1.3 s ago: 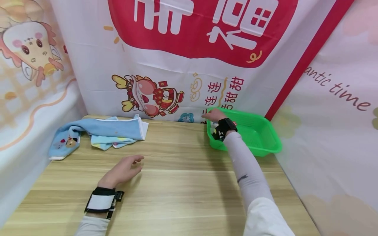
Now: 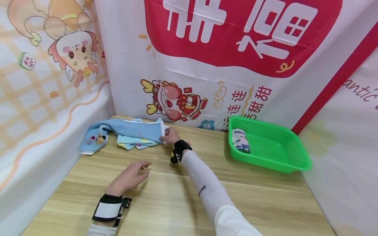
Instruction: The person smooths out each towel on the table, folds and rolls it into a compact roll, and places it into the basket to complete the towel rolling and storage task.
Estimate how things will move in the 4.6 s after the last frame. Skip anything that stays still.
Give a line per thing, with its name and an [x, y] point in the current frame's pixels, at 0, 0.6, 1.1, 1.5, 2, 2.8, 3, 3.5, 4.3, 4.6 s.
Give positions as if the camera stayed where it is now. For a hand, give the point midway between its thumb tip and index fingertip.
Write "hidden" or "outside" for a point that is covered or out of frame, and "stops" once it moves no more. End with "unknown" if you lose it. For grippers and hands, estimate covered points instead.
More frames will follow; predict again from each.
blue towel with white trim and striped back: [122, 128] [129, 124] [140, 129] [143, 133] [147, 135] [151, 135] [177, 144] [194, 129] [199, 139] [198, 151]
left hand: [148, 168] [153, 163] [159, 152] [164, 134] [173, 120] [181, 118] [186, 118] [177, 135] [170, 136] [168, 153]
right hand: [160, 134] [160, 118] [177, 107] [175, 119] [183, 123] [186, 123] [189, 121] [210, 107] [237, 111] [229, 127]

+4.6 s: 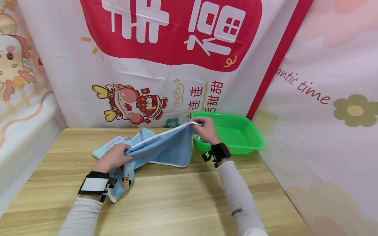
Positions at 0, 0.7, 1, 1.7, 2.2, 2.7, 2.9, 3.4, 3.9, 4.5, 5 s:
blue towel with white trim and striped back: [157, 148] [153, 146] [152, 142] [153, 164] [152, 186] [151, 190] [153, 192] [156, 196] [156, 196] [156, 191] [160, 176]
left hand: [130, 157] [123, 147] [121, 135] [124, 171] [125, 186] [112, 192] [110, 193] [113, 170] [111, 167] [111, 163] [112, 150]
right hand: [187, 122] [180, 132] [184, 125] [195, 157] [187, 184] [189, 178] [196, 179] [199, 160] [196, 167] [203, 156] [207, 144]

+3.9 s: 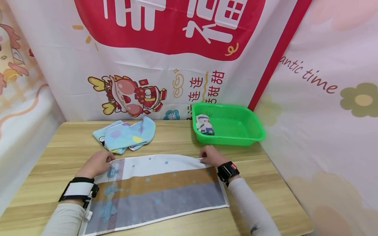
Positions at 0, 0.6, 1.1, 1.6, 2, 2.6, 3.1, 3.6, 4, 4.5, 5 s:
blue towel with white trim and striped back: [157, 189] [157, 185] [160, 170] [160, 163] [159, 168] [157, 172] [157, 172] [159, 172] [163, 170] [175, 169] [185, 167]
left hand: [111, 162] [111, 157] [111, 144] [109, 142] [108, 166] [106, 185] [110, 191] [116, 174] [120, 173] [133, 172] [144, 168]
right hand: [197, 161] [204, 149] [208, 138] [209, 139] [209, 160] [209, 176] [205, 177] [199, 160] [203, 159] [214, 158] [223, 156]

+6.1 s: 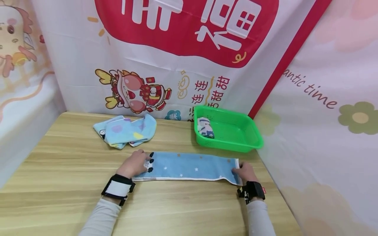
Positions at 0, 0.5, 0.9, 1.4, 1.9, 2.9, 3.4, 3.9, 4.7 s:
blue towel with white trim and striped back: [188, 167] [187, 166] [186, 166] [179, 165] [169, 164] [167, 164] [163, 162] [160, 163] [160, 155]
left hand: [146, 165] [147, 164] [147, 164] [149, 164] [150, 162] [156, 150] [142, 149] [134, 154] [167, 172]
right hand: [232, 170] [227, 153] [213, 145] [195, 141] [171, 142] [151, 148] [168, 147] [174, 161] [175, 165]

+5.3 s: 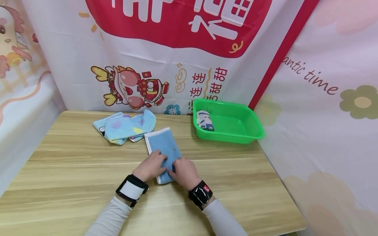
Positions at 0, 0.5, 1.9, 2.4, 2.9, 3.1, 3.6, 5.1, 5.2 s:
left hand: [164, 163] [163, 161] [162, 161] [165, 164] [163, 160] [163, 159] [164, 158] [163, 151] [162, 151]
right hand: [169, 171] [165, 176] [167, 169] [169, 164] [168, 161] [170, 164] [168, 157] [164, 151] [164, 151]

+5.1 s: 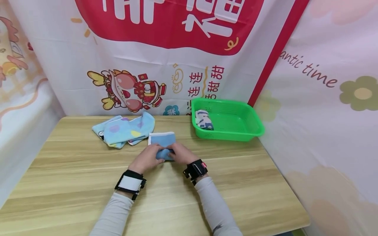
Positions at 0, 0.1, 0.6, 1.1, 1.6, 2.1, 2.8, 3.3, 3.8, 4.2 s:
blue towel with white trim and striped back: [163, 145] [163, 145] [162, 143] [161, 142] [164, 142] [161, 141] [159, 140] [155, 141] [168, 123] [214, 103]
left hand: [162, 153] [161, 152] [160, 148] [160, 147] [160, 140] [158, 142] [153, 136] [152, 139] [145, 134] [137, 141]
right hand: [163, 153] [163, 153] [164, 153] [161, 148] [163, 142] [160, 143] [158, 139] [155, 142] [170, 125] [212, 106]

